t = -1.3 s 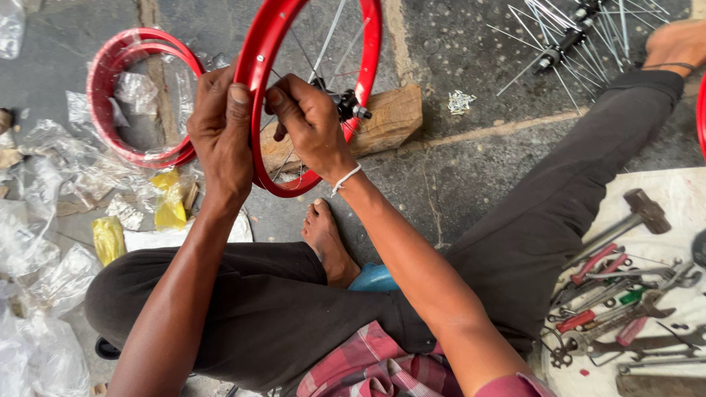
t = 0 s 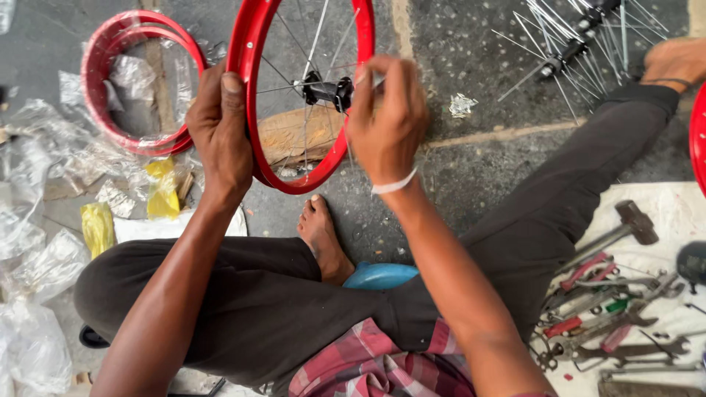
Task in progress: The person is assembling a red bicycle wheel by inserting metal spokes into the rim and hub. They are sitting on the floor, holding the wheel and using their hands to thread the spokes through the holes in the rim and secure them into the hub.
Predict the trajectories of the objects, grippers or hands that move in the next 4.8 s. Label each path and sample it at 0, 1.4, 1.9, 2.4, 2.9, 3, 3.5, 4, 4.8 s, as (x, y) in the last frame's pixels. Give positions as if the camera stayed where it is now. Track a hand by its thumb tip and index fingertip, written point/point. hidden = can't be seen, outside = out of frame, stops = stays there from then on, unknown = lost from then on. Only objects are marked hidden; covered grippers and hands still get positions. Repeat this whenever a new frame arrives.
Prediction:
red spoked bicycle wheel: (304, 83) (298, 93) (309, 94) (309, 89) (313, 96) (313, 95) (327, 87) (330, 86) (294, 97)
left hand: (230, 77)/(248, 56) (202, 101)/(224, 79) (213, 111)/(229, 87) (219, 108)/(231, 76) (237, 110)/(248, 79) (239, 102)/(257, 78) (243, 64)/(263, 41) (224, 65)/(253, 50) (263, 75)/(269, 51)
right hand: (363, 66)/(370, 69) (366, 103)/(366, 97) (375, 84)/(376, 77) (381, 38)/(387, 25) (382, 8)/(385, 4) (382, 19)/outside (377, 135)/(369, 127) (372, 132)/(370, 121) (340, 100)/(346, 80)

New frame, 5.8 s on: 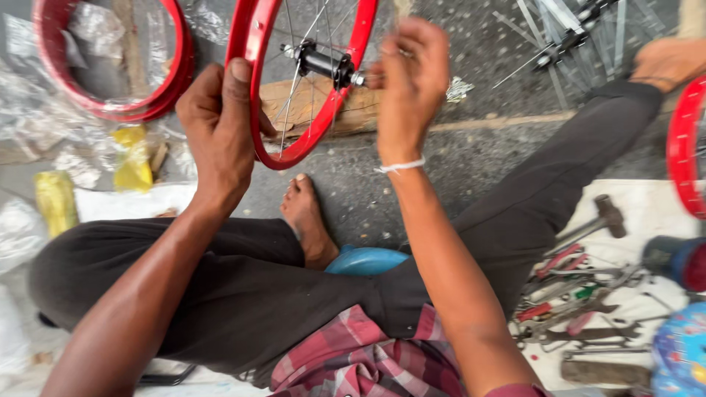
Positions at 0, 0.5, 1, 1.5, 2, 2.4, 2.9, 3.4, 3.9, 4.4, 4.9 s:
red spoked bicycle wheel: (307, 61) (334, 48) (318, 70) (309, 63) (301, 62) (300, 54) (297, 66) (297, 71) (301, 69) (278, 58) (276, 53)
left hand: (237, 61)/(250, 99) (336, 93)/(317, 74) (346, 103)/(321, 41) (332, 97)/(290, 20) (324, 85)/(291, 18) (322, 95)/(306, 28) (317, 95)/(306, 38) (320, 92)/(303, 41) (322, 91)/(312, 47) (309, 83)/(296, 29) (297, 114)/(284, 33)
right hand: (384, 41)/(396, 24) (378, 124)/(377, 108) (335, 115)/(350, 81) (342, 100)/(348, 110) (340, 111)/(345, 106) (329, 54)/(332, 65) (315, 70)/(323, 76) (328, 79)/(333, 83) (328, 80)/(337, 98) (370, 84)/(381, 62) (442, 97)/(446, 94)

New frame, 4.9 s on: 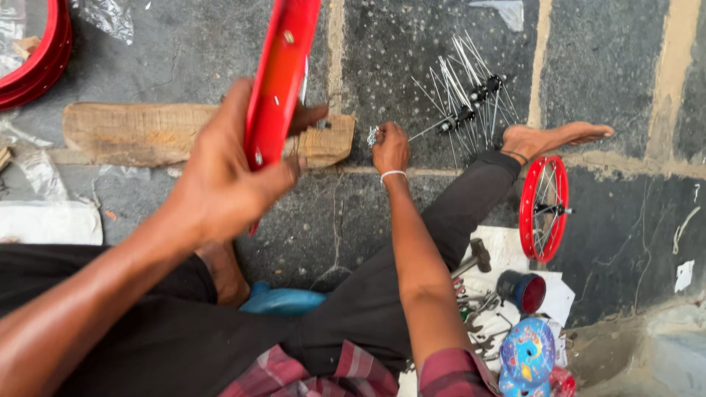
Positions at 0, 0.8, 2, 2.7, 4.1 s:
red spoked bicycle wheel: (281, 94) (281, 99) (255, 124) (256, 124) (268, 121)
small silver spoke nipple: hidden (334, 87) (293, 116) (301, 103) (324, 92)
left hand: (297, 158)/(290, 74) (321, 163)/(304, 105) (320, 159)/(310, 112) stops
right hand: (379, 135)/(382, 132) (349, 90)/(343, 71) (289, 108)/(294, 99) (303, 112)/(307, 101) (322, 83)/(327, 70)

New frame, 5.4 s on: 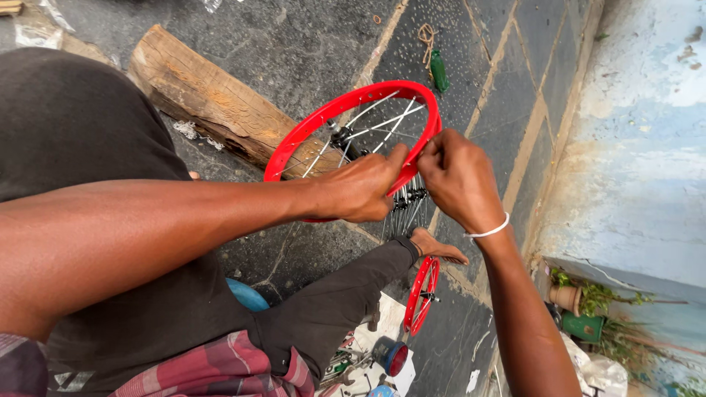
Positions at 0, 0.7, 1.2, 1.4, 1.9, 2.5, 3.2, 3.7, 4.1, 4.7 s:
red spoked bicycle wheel: (353, 143) (356, 141) (354, 142) (355, 141) (357, 142) (359, 144) (360, 138) (361, 131) (371, 136) (344, 147)
left hand: (380, 198)/(391, 164) (380, 193)/(390, 156) (382, 193)/(392, 157) (381, 194)/(391, 156) (381, 192)/(390, 154) (383, 194)/(391, 159) (379, 189)/(390, 156) (383, 177)/(399, 144) (387, 170)/(401, 132) (402, 141)/(381, 140)
right hand: (428, 153)/(435, 154) (419, 159)/(431, 131) (407, 166)/(424, 152) (412, 159)/(417, 157) (417, 158)/(420, 154) (413, 162)/(419, 161) (413, 154)/(418, 152) (414, 147)/(419, 147) (422, 145)/(427, 148) (300, 187)/(307, 187)

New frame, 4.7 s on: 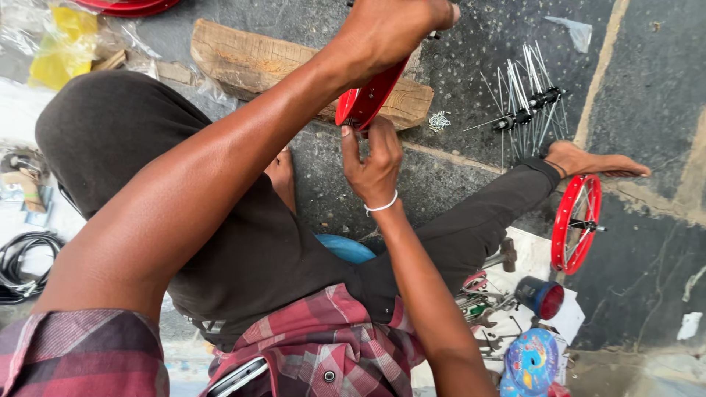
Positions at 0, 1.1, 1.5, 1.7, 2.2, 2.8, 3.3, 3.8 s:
red spoked bicycle wheel: (381, 61) (376, 44) (384, 32) (384, 30) (364, 33) (391, 33) (382, 29) (363, 22)
left hand: (450, 17)/(424, 30) (384, 19)/(369, 39) outside/(355, 24) outside/(354, 22) outside/(349, 11) outside/(375, 14) outside outside/(372, 4)
right hand: (351, 126)/(361, 124) (422, 32)/(440, 19) outside outside (421, 43)/(428, 20) outside (439, 19)/(438, 27) (323, 120)/(335, 108)

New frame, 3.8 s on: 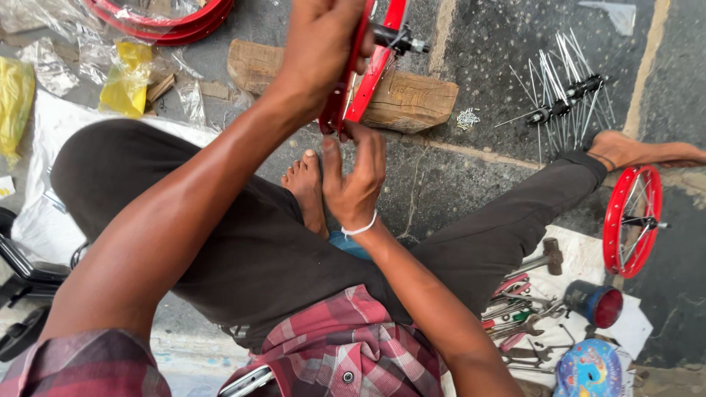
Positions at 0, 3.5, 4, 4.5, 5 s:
red spoked bicycle wheel: (364, 44) (382, 55) (365, 49) (374, 49) (383, 98)
left hand: outside/(371, 25) (292, 55)/(306, 43) (277, 43)/(281, 33) (348, 15)/(350, 27) (393, 63)/(405, 62)

